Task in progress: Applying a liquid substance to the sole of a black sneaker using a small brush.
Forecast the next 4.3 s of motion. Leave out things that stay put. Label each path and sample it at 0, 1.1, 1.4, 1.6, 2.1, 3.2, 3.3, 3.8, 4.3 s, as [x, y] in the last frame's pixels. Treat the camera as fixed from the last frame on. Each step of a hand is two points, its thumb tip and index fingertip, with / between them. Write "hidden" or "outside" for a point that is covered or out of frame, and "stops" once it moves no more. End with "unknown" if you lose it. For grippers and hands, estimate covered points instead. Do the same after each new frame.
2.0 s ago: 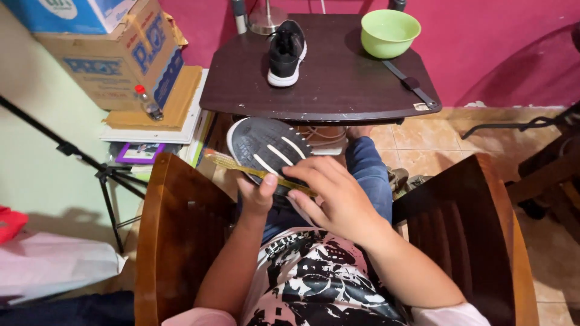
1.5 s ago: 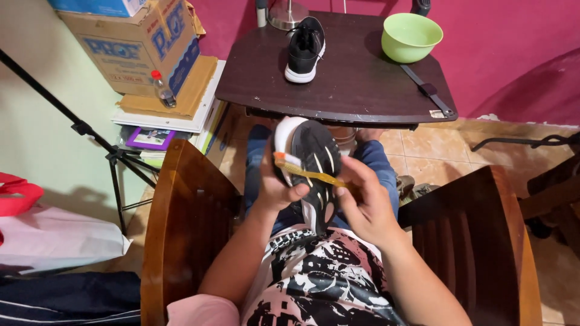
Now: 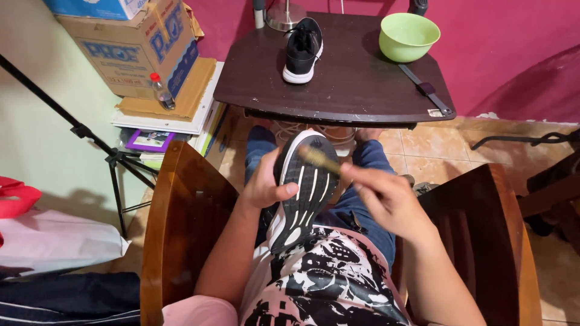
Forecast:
black sneaker with white midsole: [304, 186] [309, 180] [308, 178] [307, 175] [301, 171] [288, 161] [289, 162] [289, 163] [284, 161]
yellow toothbrush: [341, 169] [340, 167] [335, 174] [338, 167] [334, 175] [329, 170] [332, 164] [332, 168] [325, 180]
left hand: [302, 195]/[310, 154] [312, 186]/[312, 150] [308, 181]/[305, 137] [307, 179]/[301, 131] [286, 169]/[284, 125] [278, 163]/[246, 131] [285, 167]/[246, 132] [285, 171]/[248, 130] [279, 169]/[250, 131]
right hand: [360, 186]/[344, 174] [357, 183]/[344, 167] [352, 190]/[337, 175] [355, 183]/[342, 166] [350, 189]/[334, 174] [348, 187]/[333, 170] [352, 186]/[341, 167] [351, 190]/[337, 171] [343, 192]/[326, 176]

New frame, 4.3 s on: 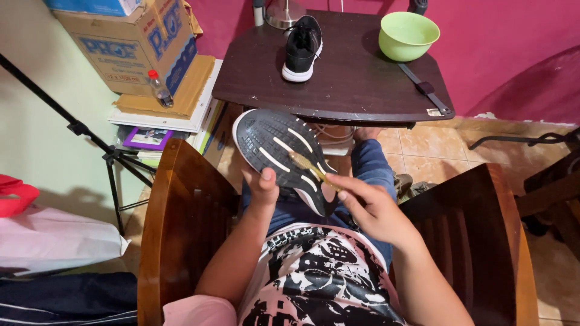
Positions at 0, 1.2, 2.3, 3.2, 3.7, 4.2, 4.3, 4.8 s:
black sneaker with white midsole: [283, 159] [284, 159] [296, 164] [307, 168] stops
yellow toothbrush: [324, 178] [329, 173] [327, 166] [340, 156] [337, 166] [314, 187] [312, 189] [310, 192]
left hand: [278, 167]/[249, 129] [275, 163]/[239, 130] [297, 179]/[271, 123] [312, 196]/[292, 124] [319, 195]/[300, 123] [308, 191]/[289, 126] [308, 192]/[289, 127] [301, 192]/[287, 123]
right hand: [341, 191]/[325, 174] [349, 191]/[334, 174] [341, 183]/[332, 164] [352, 180]/[347, 158] [346, 184]/[341, 165] [331, 201]/[320, 187] [331, 203]/[317, 190] [326, 202]/[312, 188]

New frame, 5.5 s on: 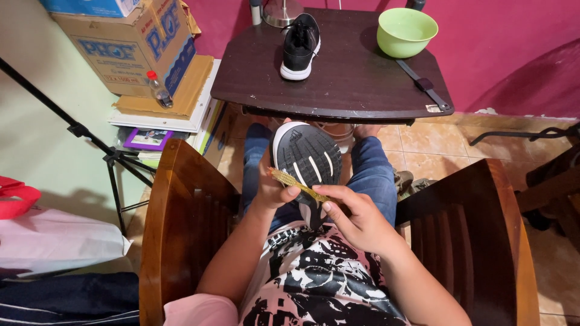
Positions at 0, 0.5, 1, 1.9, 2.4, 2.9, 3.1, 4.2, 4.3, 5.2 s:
black sneaker with white midsole: [307, 167] [307, 167] [307, 169] [306, 170] [303, 166] [293, 161] [287, 159] [305, 120] [316, 114] [328, 111]
yellow toothbrush: [310, 191] [310, 191] [319, 184] [331, 167] [331, 157] [325, 164] [322, 170] [408, 192] [418, 195] [425, 196]
left hand: [302, 192]/[286, 126] [303, 191]/[286, 124] [304, 190]/[288, 127] [305, 177]/[293, 120] [307, 175]/[291, 123] [282, 164]/[268, 126] [264, 156]/[252, 128] [324, 178]/[289, 132] [332, 181]/[285, 122] [313, 193]/[294, 115]
right hand: [326, 200]/[313, 187] [327, 200]/[312, 186] [336, 198]/[325, 183] [347, 184]/[338, 169] [348, 179]/[339, 160] [341, 181]/[330, 164] [340, 184]/[330, 171] [334, 198]/[380, 192] [343, 196]/[386, 193] [349, 211]/[380, 199]

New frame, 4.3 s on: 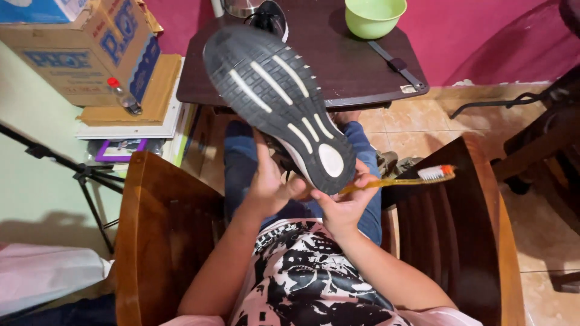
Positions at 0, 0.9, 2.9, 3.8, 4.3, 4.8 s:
black sneaker with white midsole: [279, 110] [287, 107] [353, 101] [325, 97] [330, 108] [320, 107]
yellow toothbrush: [391, 183] [397, 185] [382, 144] [373, 157] [326, 183] [348, 159]
left hand: [302, 179]/[249, 121] [275, 200]/[252, 115] unknown
right hand: [316, 192]/[360, 184] [322, 209]/[354, 192] [372, 189]/[335, 159] [370, 178]/[349, 153] [346, 190]/[337, 177] [370, 177]/[363, 161]

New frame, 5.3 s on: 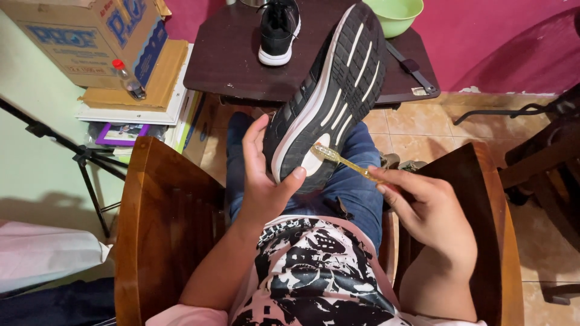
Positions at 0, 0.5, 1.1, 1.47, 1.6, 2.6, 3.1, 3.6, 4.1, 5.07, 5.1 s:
black sneaker with white midsole: [331, 100] [323, 96] [315, 89] [310, 89] [313, 91] [323, 95] [321, 96] [323, 99] [324, 109] [319, 103] [318, 104]
yellow toothbrush: [357, 168] [352, 171] [361, 149] [343, 167] [365, 136] [381, 126] [352, 158] [342, 146] [336, 146] [317, 161] [318, 160]
left hand: [301, 167]/[269, 118] [299, 170]/[256, 118] [277, 159]/[250, 114] [276, 154]/[252, 112] [274, 158]/[252, 113] [275, 160]/[262, 118] [275, 161]/[259, 116] [288, 162]/[267, 120] [299, 161]/[272, 120] [284, 153]/[258, 115] [284, 153]/[258, 115]
right hand: [383, 187]/[373, 170] [377, 184]/[367, 169] [362, 168]/[355, 155] [358, 177]/[349, 165] [370, 157]/[363, 142] [384, 153]/[383, 135] [369, 170]/[363, 156] [349, 171]/[342, 155] [345, 172]/[338, 157] [331, 174]/[323, 161] [335, 170]/[327, 155]

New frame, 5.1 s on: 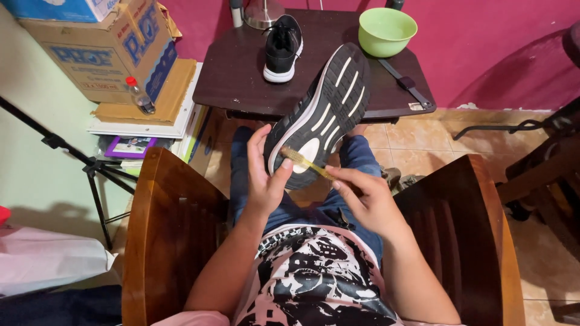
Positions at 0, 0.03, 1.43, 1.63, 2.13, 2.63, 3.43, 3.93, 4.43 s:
black sneaker with white midsole: [322, 116] [321, 117] [312, 116] [318, 117] [320, 114] [328, 133] [310, 110] [317, 118] [310, 130]
yellow toothbrush: [320, 170] [321, 169] [341, 165] [365, 142] [329, 180] [402, 130] [337, 144] [329, 153] [321, 162]
left hand: [289, 162]/[265, 127] [289, 162]/[265, 127] [304, 180]/[271, 138] [308, 182]/[285, 148] [308, 184]/[294, 153] [306, 195]/[285, 155] [280, 162]/[261, 133] [291, 165]/[271, 137] [286, 156]/[274, 142]
right hand: [333, 183]/[325, 170] [337, 179]/[329, 165] [353, 178]/[347, 163] [368, 169]/[363, 153] [347, 191]/[338, 177] [406, 155]/[408, 137] [343, 172]/[339, 156] [339, 178]/[332, 163] [335, 177]/[326, 165]

